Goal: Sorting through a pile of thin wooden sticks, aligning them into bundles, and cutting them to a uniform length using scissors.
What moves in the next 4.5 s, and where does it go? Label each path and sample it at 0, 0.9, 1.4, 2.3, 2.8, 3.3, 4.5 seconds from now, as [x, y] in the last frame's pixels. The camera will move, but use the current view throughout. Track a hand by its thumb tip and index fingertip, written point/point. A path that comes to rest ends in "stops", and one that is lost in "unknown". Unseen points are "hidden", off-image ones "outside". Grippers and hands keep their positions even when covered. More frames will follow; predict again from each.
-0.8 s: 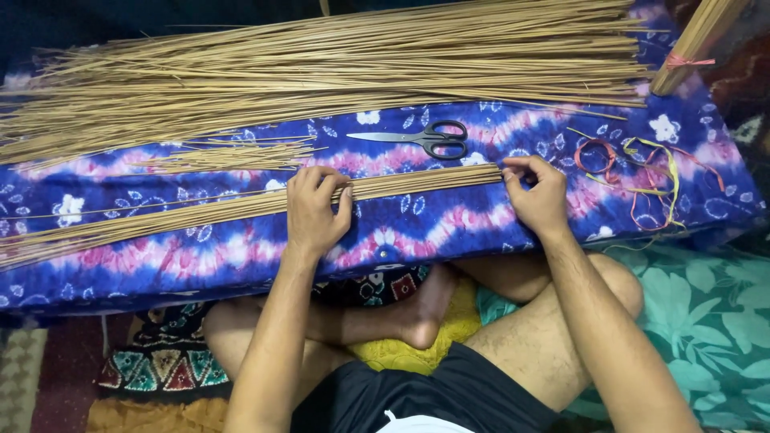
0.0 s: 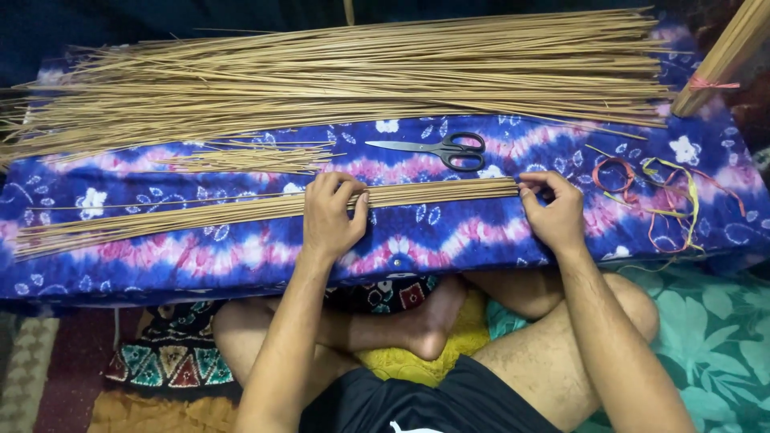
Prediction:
long thin wooden stick: hidden hidden hidden [325, 193] [229, 207] [242, 205] [254, 179]
left hand: [365, 196]/[364, 191] [355, 98]/[357, 93] [360, 86]/[355, 93] [359, 197]/[367, 201] [330, 201]/[337, 204] [366, 195]/[374, 199] [379, 189]/[377, 183]
right hand: [523, 190]/[520, 178] [426, 112]/[426, 104] [433, 109]/[432, 90] [450, 192]/[443, 186] [502, 197]/[500, 192] [497, 192]/[492, 187] [503, 177]/[502, 172]

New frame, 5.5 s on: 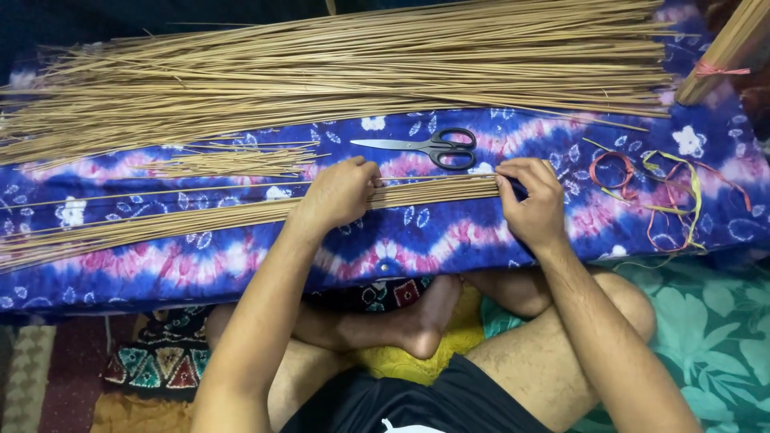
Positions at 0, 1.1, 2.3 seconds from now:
long thin wooden stick: [238, 186] [233, 241] [247, 247]
left hand: [372, 192]/[371, 187] [373, 215]/[381, 214] [383, 214]/[390, 220]
right hand: [498, 175]/[496, 171] [505, 186]/[518, 166] [513, 185]/[523, 161]

